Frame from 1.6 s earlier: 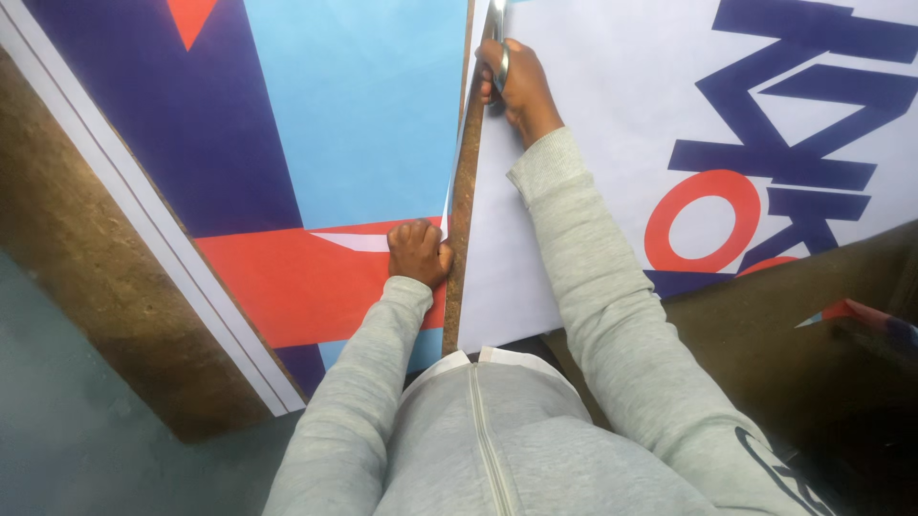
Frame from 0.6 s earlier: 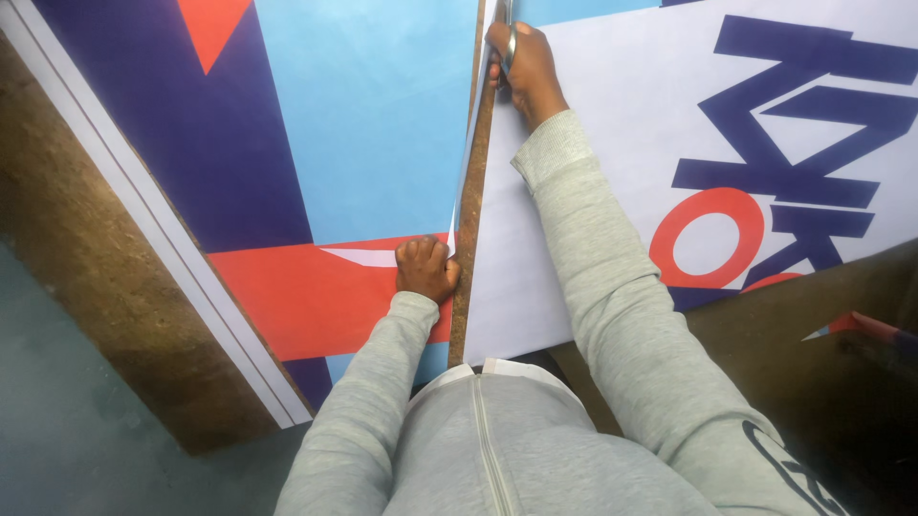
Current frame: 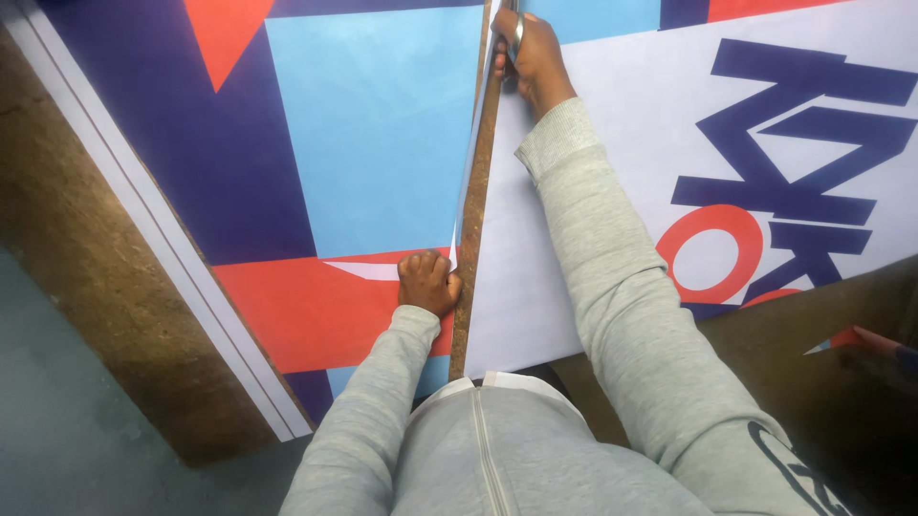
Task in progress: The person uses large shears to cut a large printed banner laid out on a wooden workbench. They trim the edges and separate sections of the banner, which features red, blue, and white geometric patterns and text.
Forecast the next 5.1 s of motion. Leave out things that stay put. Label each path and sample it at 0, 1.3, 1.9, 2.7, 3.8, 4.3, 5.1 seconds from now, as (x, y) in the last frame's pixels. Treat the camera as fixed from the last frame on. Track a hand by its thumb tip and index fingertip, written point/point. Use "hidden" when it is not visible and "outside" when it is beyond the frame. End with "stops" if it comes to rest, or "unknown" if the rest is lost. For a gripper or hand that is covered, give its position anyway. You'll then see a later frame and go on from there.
large metal shears: (516, 26) outside (503, 219) (561, 439) (691, 482) (695, 419) outside
left hand: (446, 282)/(444, 280) (449, 280)/(447, 276) (450, 269)/(446, 264) (428, 325)/(416, 323) (541, 389)/(529, 378) (648, 337)/(634, 324) (868, 285)/(851, 278)
right hand: (492, 26)/(501, 34) (489, 21)/(499, 30) (493, 275)/(500, 281) (559, 467)/(547, 464) (664, 489)/(660, 496) (703, 453)/(689, 455) outside

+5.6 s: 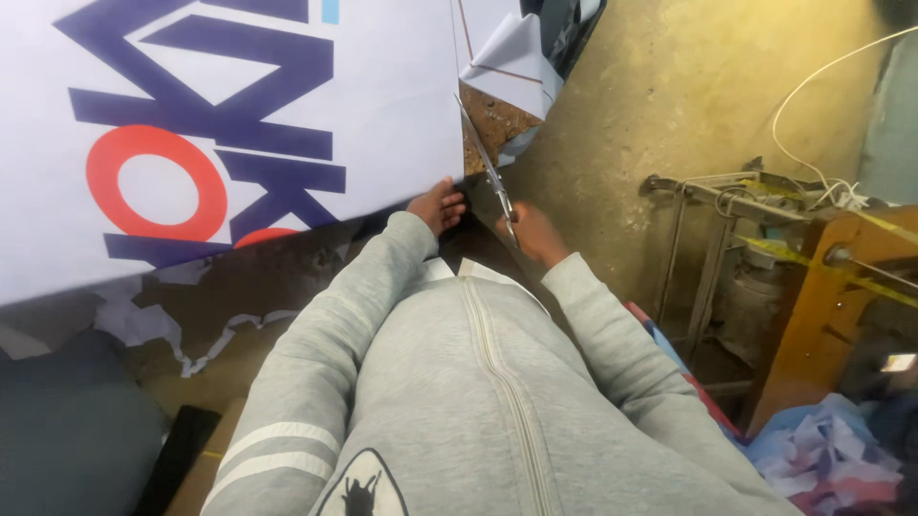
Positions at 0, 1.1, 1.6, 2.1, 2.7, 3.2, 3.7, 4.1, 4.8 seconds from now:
large metal shears: (492, 172) (498, 174) (473, 167) (468, 151) (469, 149) (471, 147) (470, 143) (470, 135) (472, 134)
left hand: (458, 181)/(459, 194) (464, 191)/(448, 176) stops
right hand: (495, 229)/(508, 231) (507, 235)/(522, 236) (462, 217)/(469, 220) (454, 199)/(462, 203) (459, 194)/(467, 200) (461, 197)/(467, 203) (461, 190)/(467, 197) (461, 182)/(468, 187) (465, 184)/(471, 189)

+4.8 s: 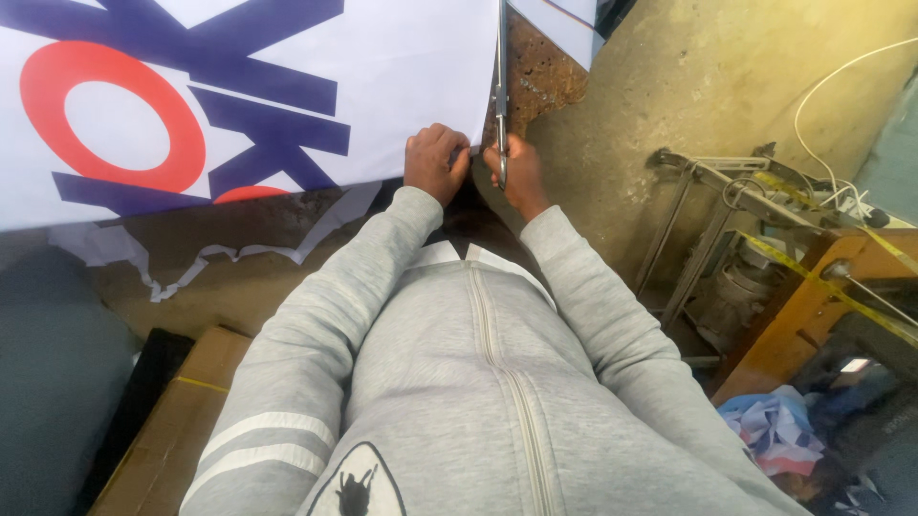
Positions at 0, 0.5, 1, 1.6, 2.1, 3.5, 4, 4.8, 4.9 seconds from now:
large metal shears: (502, 97) (503, 84) (502, 65) (504, 47) (504, 41) outside outside outside outside
right hand: (486, 156)/(491, 162) (485, 143)/(491, 149) (484, 127)/(490, 133) (492, 115)/(497, 117) (491, 110)/(496, 112) (497, 66)/(500, 70) (498, 38)/(502, 44) outside outside

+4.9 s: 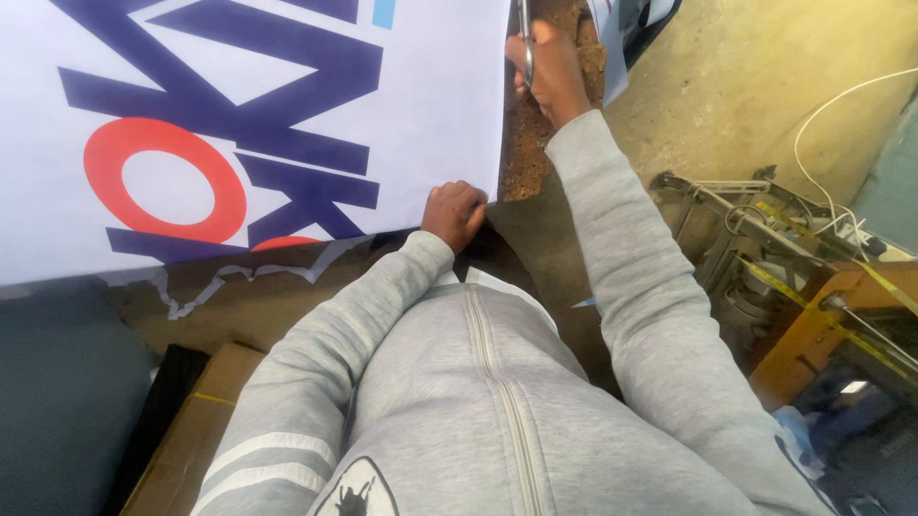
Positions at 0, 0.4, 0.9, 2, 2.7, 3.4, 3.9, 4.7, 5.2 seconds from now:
large metal shears: (526, 29) (528, 13) outside outside outside outside outside outside outside
left hand: (487, 211)/(487, 211) (488, 213)/(489, 211) (486, 213)/(487, 213) (486, 215)/(487, 214) (486, 215)/(486, 215) outside outside outside outside
right hand: (510, 54)/(515, 58) (510, 36)/(517, 44) outside outside outside outside outside outside outside

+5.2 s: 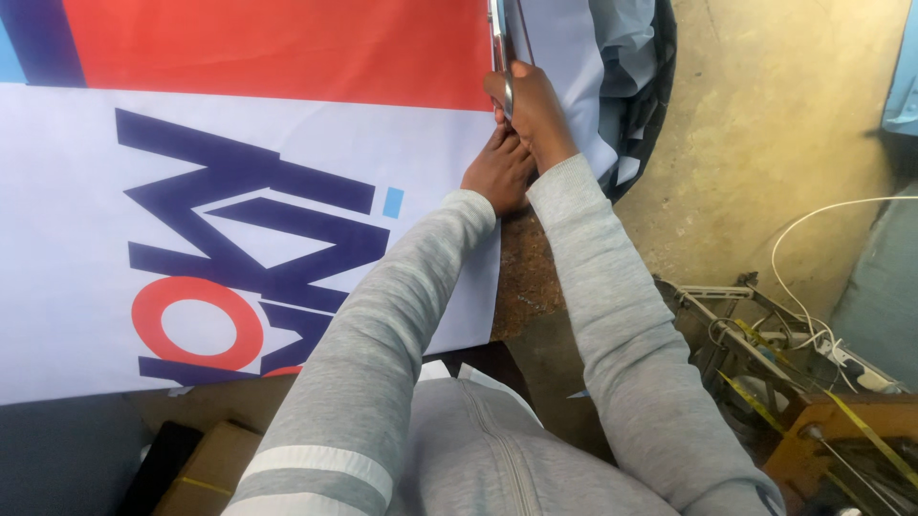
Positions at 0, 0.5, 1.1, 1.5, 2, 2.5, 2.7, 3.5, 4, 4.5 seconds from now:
large metal shears: (499, 36) (501, 20) outside outside outside outside outside (587, 313) (549, 346) (449, 351)
left hand: (547, 182)/(550, 148) (557, 186)/(561, 141) (556, 188)/(561, 142) (556, 189)/(558, 149) (557, 183)/(551, 163) (557, 182)/(550, 165) (556, 184)/(551, 160) (542, 197)/(541, 175) (271, 324)/(275, 320) (13, 394)/(10, 387)
right hand: (494, 98)/(498, 103) (494, 76)/(496, 84) (489, 60)/(490, 66) (490, 32)/(498, 35) (485, 13)/(488, 15) (481, 6)/(493, 11) (481, 10)/(489, 10) (567, 353)/(566, 354) (519, 359)/(518, 362) (420, 350)/(422, 350)

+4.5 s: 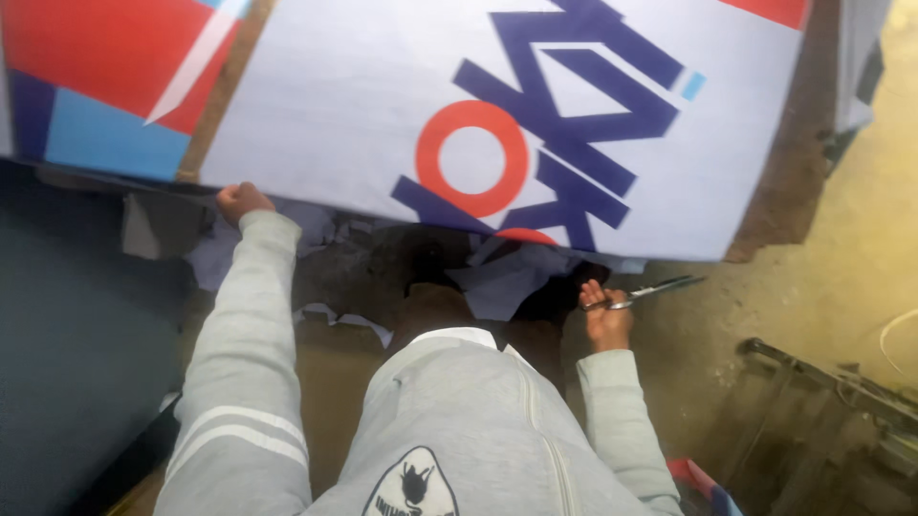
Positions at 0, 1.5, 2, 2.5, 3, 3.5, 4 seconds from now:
large metal shears: (641, 294) (556, 288) (558, 369) (541, 436) (539, 475) (529, 504) outside
red, blue and white printed banner: (402, 100) (369, 94) (374, 168) (406, 237) (401, 272) (387, 295) (385, 306)
left hand: (240, 191)/(236, 187) (97, 211)/(112, 211) (69, 333)/(83, 328) (50, 384)/(49, 384) (52, 424)/(52, 425) (60, 459)/(66, 456) (63, 477)/(71, 480)
right hand: (606, 288)/(606, 291) (549, 278)/(556, 277) (533, 365)/(538, 366) (514, 432)/(518, 435) (510, 469)/(512, 471) (501, 503)/(501, 501) (510, 514)/outside

